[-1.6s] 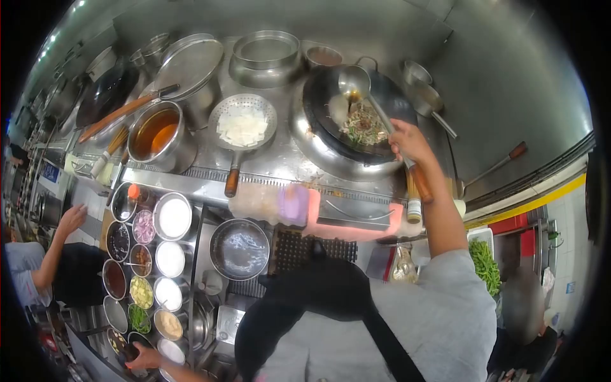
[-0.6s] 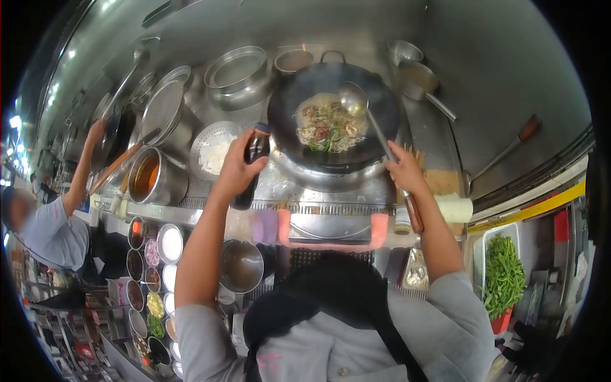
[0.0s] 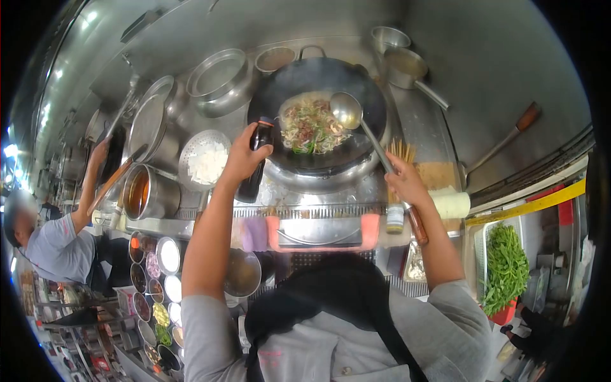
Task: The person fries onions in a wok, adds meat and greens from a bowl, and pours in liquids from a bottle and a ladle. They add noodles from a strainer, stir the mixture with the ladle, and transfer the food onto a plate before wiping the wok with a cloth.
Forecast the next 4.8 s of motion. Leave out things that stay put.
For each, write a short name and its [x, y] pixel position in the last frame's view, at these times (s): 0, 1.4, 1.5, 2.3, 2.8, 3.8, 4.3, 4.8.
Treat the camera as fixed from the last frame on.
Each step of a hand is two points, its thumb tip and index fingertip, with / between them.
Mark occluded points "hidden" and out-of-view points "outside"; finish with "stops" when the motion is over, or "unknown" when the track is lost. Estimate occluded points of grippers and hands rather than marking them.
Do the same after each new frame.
long steel ladle with wooden handle: [373, 140] [343, 138] [339, 142] [339, 153] [340, 143] [352, 133] [357, 132] [323, 151]
dark sauce bottle with dark cap: [256, 160] [237, 163] [240, 166] [270, 143] [253, 161] [146, 365] [160, 362] [166, 358]
left hand: [269, 149]/[258, 123] [245, 154]/[222, 128] [251, 157]/[230, 129] [274, 161]/[262, 129] [260, 153]/[237, 130] [146, 357]/[137, 367] [161, 359]/[157, 365] [169, 362]/[156, 363]
right hand: [388, 177]/[386, 153] [355, 165]/[352, 140] [358, 169]/[354, 145] [362, 190]/[357, 162] [359, 173]/[357, 150] [363, 158]/[362, 137] [362, 157]/[367, 137] [332, 168]/[328, 151]

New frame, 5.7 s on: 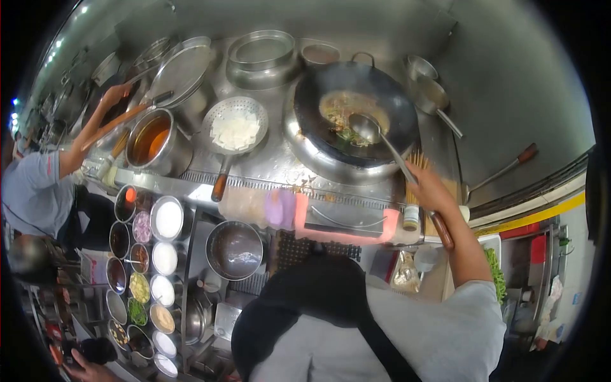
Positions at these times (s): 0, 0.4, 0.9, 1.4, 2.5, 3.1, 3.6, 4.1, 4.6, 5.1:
long steel ladle with wooden handle: [394, 156] [407, 140] [408, 142] [407, 142] [402, 141] [404, 144] [387, 144] [368, 125] [406, 153] [414, 143]
dark sauce bottle with orange cap: [86, 352] [205, 154] [295, 114] [311, 106] [174, 224] [118, 369] [134, 359] stops
perforated steel strainer with wooden handle: [234, 131] [234, 131] [234, 131] [234, 131] [234, 131] [234, 131] [234, 131] [234, 131] [235, 129] [264, 79]
left hand: [74, 348]/[61, 351] [220, 152]/[202, 117] [317, 125]/[324, 105] [331, 118]/[335, 97] [181, 227]/[137, 197] [112, 359]/[109, 371] [129, 348]/[125, 352] [197, 207]/[187, 198] [236, 175]/[236, 179] [260, 158]/[254, 154]
right hand: [413, 185]/[407, 163] [407, 168]/[411, 152] [407, 170]/[411, 155] [407, 172]/[411, 156] [405, 168]/[406, 151] [405, 164]/[406, 148] [403, 169]/[394, 150] [389, 150]/[380, 131] [423, 186]/[419, 163] [414, 172]/[418, 157]

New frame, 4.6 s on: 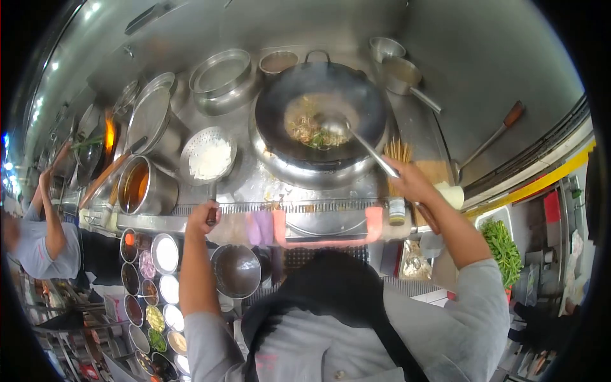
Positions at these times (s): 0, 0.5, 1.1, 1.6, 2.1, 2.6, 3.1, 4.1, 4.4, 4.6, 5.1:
long steel ladle with wooden handle: [368, 149] [383, 132] [391, 139] [394, 142] [405, 126] [425, 147] [422, 149] hidden hidden hidden hidden
perforated steel strainer with wooden handle: [209, 159] [216, 109] [306, 91] [282, 84] [215, 109] [210, 160] [208, 152] stops
purple cloth: [260, 227] [260, 227] [260, 227] [260, 227] [260, 227] [260, 227] [261, 227] [258, 347] [269, 363] [274, 369] outside
left hand: [215, 203]/[216, 207] [220, 190]/[214, 187] [277, 151]/[271, 138] [259, 156]/[251, 143] [229, 186]/[223, 180] [213, 205]/[214, 207] [252, 224]/[247, 224] [244, 354]/[238, 345] [262, 375]/[259, 372] [272, 381]/[271, 378] outside
right hand: [394, 181]/[385, 156] [386, 165]/[389, 147] [390, 173]/[394, 154] [396, 178]/[399, 158] [408, 165]/[411, 145] [429, 175]/[432, 156] [429, 170]/[433, 150] [261, 351]/[247, 345] [264, 373]/[260, 364] [266, 377]/[265, 373] [274, 375]/[270, 375]

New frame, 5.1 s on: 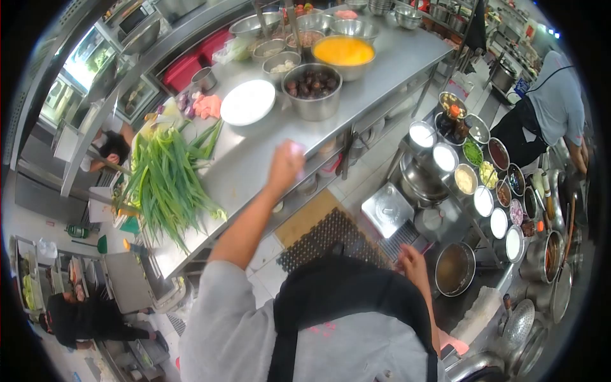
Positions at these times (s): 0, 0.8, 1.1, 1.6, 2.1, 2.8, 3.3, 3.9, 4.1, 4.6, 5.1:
purple cloth: [297, 158] [264, 157] [306, 150] [443, 311] outside outside outside outside outside outside [468, 373]
white oval plate: [248, 103] [247, 131] [256, 130] hidden hidden hidden hidden hidden hidden hidden hidden
left hand: [302, 155]/[297, 151] [270, 159]/[265, 147] [299, 136]/[310, 134] [448, 316]/[452, 312] outside outside outside outside outside outside [477, 377]/[477, 374]
right hand: [401, 258]/[400, 248] [382, 311]/[380, 315] [391, 303]/[386, 306] [340, 363]/[339, 363] [317, 364]/[316, 362] [322, 351]/[317, 352] [320, 358]/[319, 360] [312, 380]/[309, 377] outside outside outside

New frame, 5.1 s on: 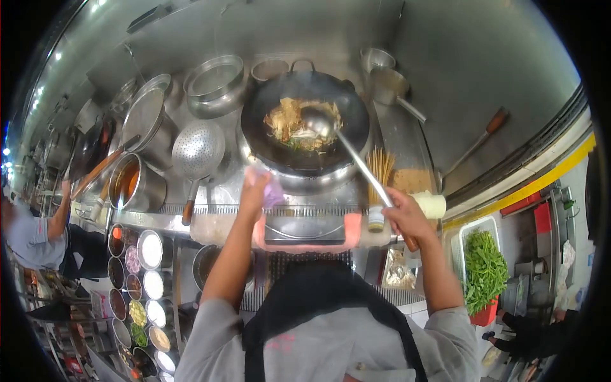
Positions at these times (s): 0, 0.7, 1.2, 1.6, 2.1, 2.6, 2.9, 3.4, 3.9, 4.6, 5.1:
long steel ladle with wooden handle: [358, 162] [351, 152] [353, 132] [322, 124] [360, 136] [315, 130] [350, 131] [355, 147] [332, 146] [373, 165] [355, 176]
purple cloth: [269, 191] [234, 213] stops
left hand: [263, 176]/[262, 176] [233, 208]/[224, 204] stops
right hand: [386, 215]/[381, 195] [367, 197]/[367, 179] [362, 169]/[362, 154] [344, 151]/[340, 134] [403, 180]/[395, 161] [361, 158]/[346, 137] [386, 168]/[377, 148] [384, 190]/[380, 170] [359, 186]/[354, 163] [420, 216]/[412, 188] [406, 218]/[397, 192]

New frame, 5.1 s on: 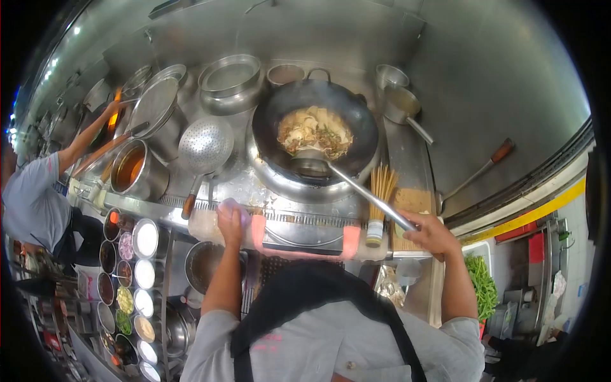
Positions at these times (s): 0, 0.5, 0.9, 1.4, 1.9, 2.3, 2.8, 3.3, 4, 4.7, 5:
long steel ladle with wooden handle: [361, 190] [375, 168] [379, 155] [371, 165] [335, 174] [359, 182] [380, 164] [407, 163] [426, 192] [424, 204] [424, 204]
purple cloth: [235, 211] [235, 212] [236, 212] [235, 212] [235, 212] [236, 211] [256, 198] [312, 189] [317, 186] [303, 228] [308, 192]
large black wok: [315, 131] [315, 131] [315, 131] [315, 131] [315, 131] [315, 131] [315, 131] [316, 131] [316, 134] [315, 148] [314, 137]
left hand: [236, 208]/[225, 203] [236, 208]/[225, 203] [237, 208]/[227, 203] [237, 208]/[225, 202] [237, 208]/[225, 203] [237, 209]/[227, 203] [253, 189]/[251, 186] [310, 168]/[310, 175] [307, 167]/[315, 167] [289, 205]/[299, 211] [299, 174]/[308, 176]
right hand: [406, 236]/[400, 210] [387, 213]/[389, 194] [385, 194]/[388, 176] [384, 209]/[387, 188] [362, 214]/[356, 191] [387, 225]/[382, 202] [391, 207]/[393, 188] [415, 214]/[418, 196] [435, 223]/[443, 206] [394, 272]/[397, 258] [377, 274]/[378, 261]

